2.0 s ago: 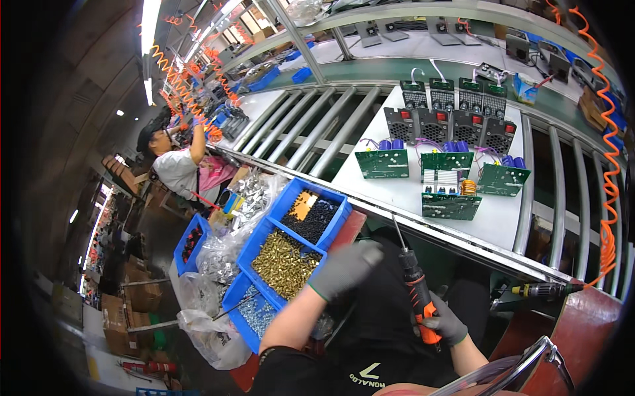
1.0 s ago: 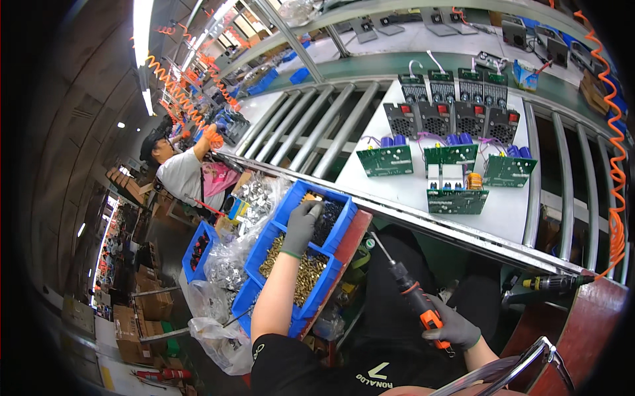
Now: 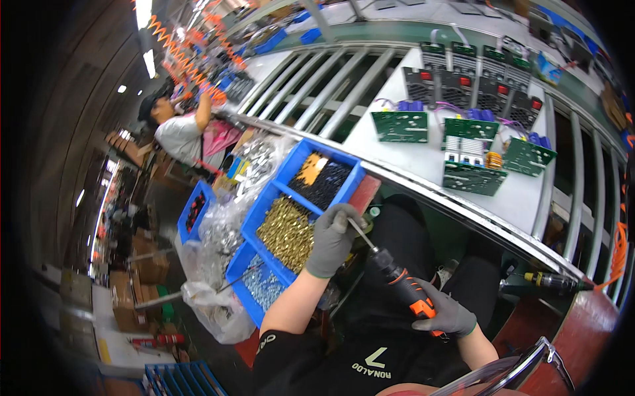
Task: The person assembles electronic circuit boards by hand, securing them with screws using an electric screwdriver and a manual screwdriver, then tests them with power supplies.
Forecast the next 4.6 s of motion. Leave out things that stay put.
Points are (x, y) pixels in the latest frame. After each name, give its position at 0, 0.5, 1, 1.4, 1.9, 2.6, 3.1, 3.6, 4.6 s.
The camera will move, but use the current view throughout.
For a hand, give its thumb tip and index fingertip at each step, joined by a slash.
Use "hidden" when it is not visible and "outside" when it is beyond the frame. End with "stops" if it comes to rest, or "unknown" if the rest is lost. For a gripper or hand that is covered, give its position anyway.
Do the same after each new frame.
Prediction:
orange and black electric screwdriver: (406, 287) (402, 299) (401, 292) (397, 288) (402, 286) (437, 286) (452, 281) (461, 283) (487, 267)
left hand: (341, 215)/(355, 214) (212, 245)/(218, 246) (210, 261)/(207, 261) (211, 265)/(206, 264) (201, 251)/(195, 243) (394, 174)/(394, 168) (411, 166)/(411, 158) (407, 160)/(403, 149) (504, 149)/(503, 146)
right hand: (413, 329)/(411, 283) (419, 333)/(399, 295) (413, 329)/(400, 289) (410, 323)/(397, 285) (418, 321)/(402, 283) (440, 329)/(437, 284) (449, 323)/(449, 282) (456, 321)/(458, 281) (475, 301)/(488, 267)

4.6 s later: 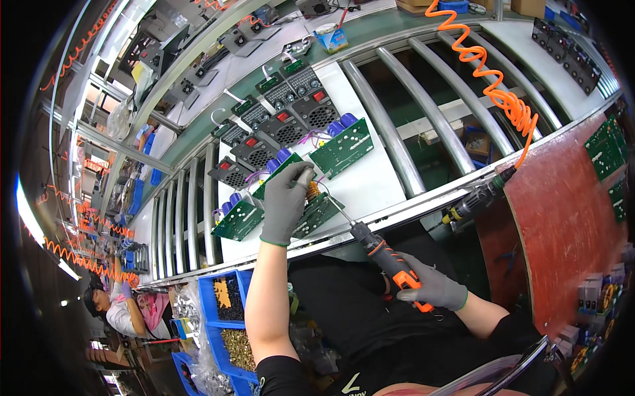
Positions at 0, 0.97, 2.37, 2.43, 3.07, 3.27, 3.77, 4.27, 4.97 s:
orange and black electric screwdriver: (389, 262) (374, 268) (366, 274) (366, 275) (369, 278) (368, 278) (365, 280) (361, 283) (355, 284)
left hand: (308, 173)/(309, 169) (318, 181)/(321, 179) (322, 181)/(323, 178) (322, 182)/(323, 179) (320, 176)/(321, 181) stops
right hand: (400, 298)/(394, 258) (387, 300)/(385, 264) (392, 298)/(386, 265) (393, 298)/(386, 265) (396, 297)/(389, 265) (396, 296)/(388, 263) (399, 296)/(386, 266) (400, 293)/(385, 267) (398, 290)/(383, 267)

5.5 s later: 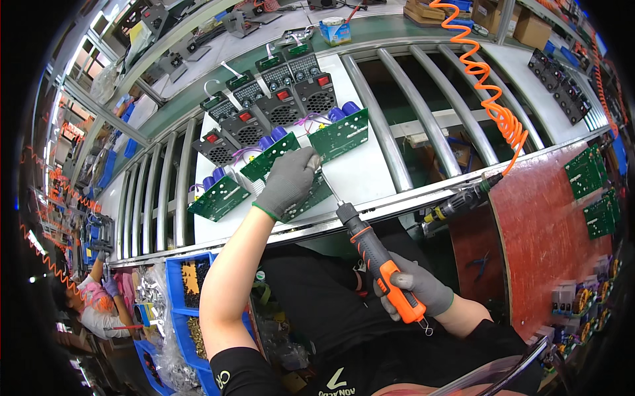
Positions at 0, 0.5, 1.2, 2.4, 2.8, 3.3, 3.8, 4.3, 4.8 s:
orange and black electric screwdriver: (378, 260) (388, 267) (466, 303) hidden hidden (456, 328) hidden hidden hidden
yellow and silver pneumatic screwdriver: (460, 202) (460, 202) (460, 202) (460, 202) (455, 197) (451, 208) (309, 311) (318, 310) (317, 300)
green circuit board with capacitors: (314, 194) (313, 196) (299, 183) (317, 187) (299, 193) stops
left hand: (315, 159)/(312, 162) (315, 160)/(313, 160) (349, 180)/(348, 176) (290, 199)/(290, 194) (273, 217)/(271, 211) (414, 274)/(413, 262) (304, 310)/(303, 286) (209, 288)/(201, 284) (205, 282)/(202, 280)
right hand: (397, 278)/(371, 261) (404, 269)/(374, 267) (457, 308)/(450, 302) (432, 258)/(430, 251) (439, 205)/(441, 173) (448, 210)/(449, 197) (327, 306)/(317, 298) (338, 295)/(312, 312) (333, 293)/(317, 303)

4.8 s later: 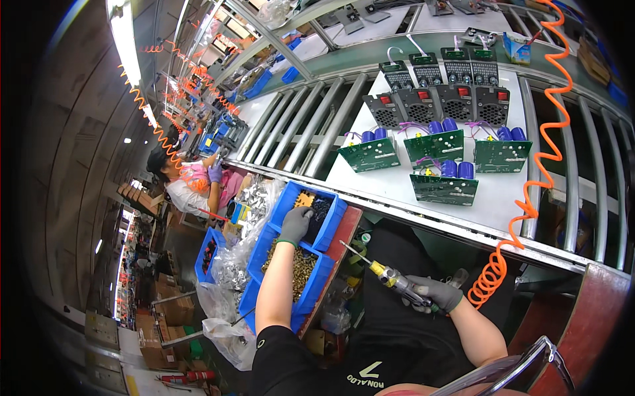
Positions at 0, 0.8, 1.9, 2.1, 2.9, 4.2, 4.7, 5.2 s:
yellow and silver pneumatic screwdriver: (402, 285) (392, 295) (382, 305) (378, 306) (381, 304) (395, 301) (469, 282) (480, 277)
left hand: (313, 216)/(311, 213) (317, 246)/(332, 239) (229, 338)/(239, 339) (236, 344)/(238, 340) (252, 345)/(247, 341) (244, 283)/(254, 286) (349, 209)/(358, 207) (439, 180)/(448, 162)
right hand: (419, 288)/(398, 288) (407, 306)/(390, 294) (403, 313)/(390, 302) (397, 314)/(385, 304) (399, 313)/(388, 303) (415, 317)/(402, 302) (465, 313)/(465, 288) (473, 298)/(475, 276)

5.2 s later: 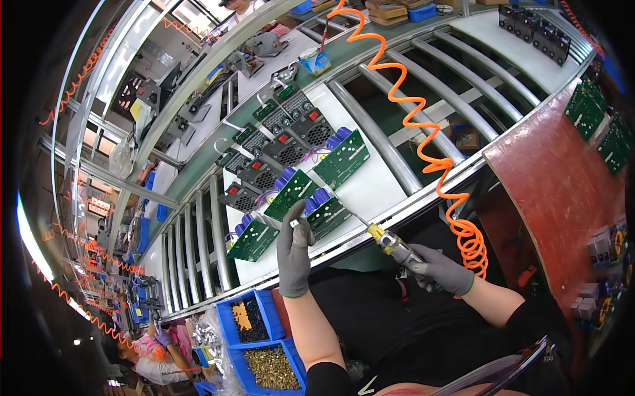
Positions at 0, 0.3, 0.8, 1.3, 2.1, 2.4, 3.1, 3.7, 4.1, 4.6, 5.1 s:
left hand: (297, 223)/(300, 204) (307, 195)/(311, 191) (309, 183)/(310, 188) (315, 185)/(320, 182) (335, 180)/(339, 181) (338, 182)/(342, 183) (340, 183)/(344, 187) (341, 182)/(345, 185) (345, 171)/(341, 191) (347, 171)/(339, 190) (342, 165)/(341, 188)
right hand: (411, 269)/(401, 254) (408, 266)/(399, 255) (402, 267)/(391, 263) (400, 268)/(392, 261) (403, 263)/(394, 260) (402, 263)/(394, 262) (400, 260)/(391, 267) (399, 255)/(395, 272) (404, 252)/(399, 271) (405, 247)/(395, 267) (410, 243)/(397, 263)

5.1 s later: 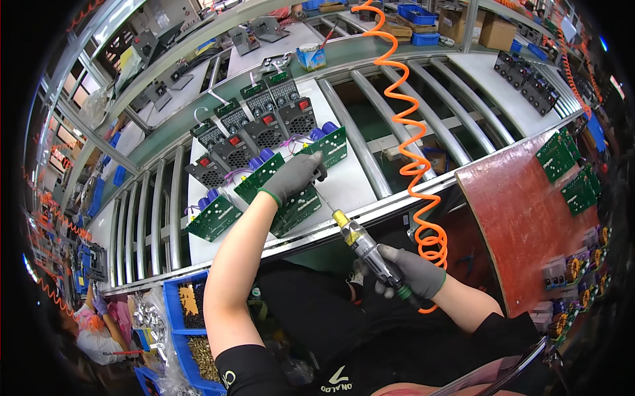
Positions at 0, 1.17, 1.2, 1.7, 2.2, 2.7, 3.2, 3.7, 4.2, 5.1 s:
yellow and silver pneumatic screwdriver: (368, 252) (376, 258) (379, 261) (375, 280) (375, 287) (376, 280) (384, 277) (367, 285) (338, 303) (322, 327)
green circuit board with capacitors: (295, 209) (290, 210) (289, 210) (313, 208) (537, 219) (525, 231) stops
green circuit board with capacitors: (326, 147) (326, 147) (326, 147) (326, 147) (326, 147) (325, 154) (323, 161) (295, 202) stops
left hand: (324, 157)/(317, 180) (303, 177)/(300, 162) (302, 184)/(302, 163) (317, 211)/(342, 160) (544, 233)/(559, 223) (408, 142)/(402, 129) (322, 147)/(320, 132) (278, 198)/(270, 175) (217, 301)/(210, 292) (213, 327)/(216, 320)
right hand: (382, 243)/(365, 261) (386, 264)/(380, 275) (386, 267)/(380, 277) (380, 291)/(376, 293) (369, 297)/(367, 295) (381, 293)/(375, 290) (391, 290)/(388, 289) (379, 298)/(372, 294) (356, 316)/(347, 307) (344, 340)/(330, 326)

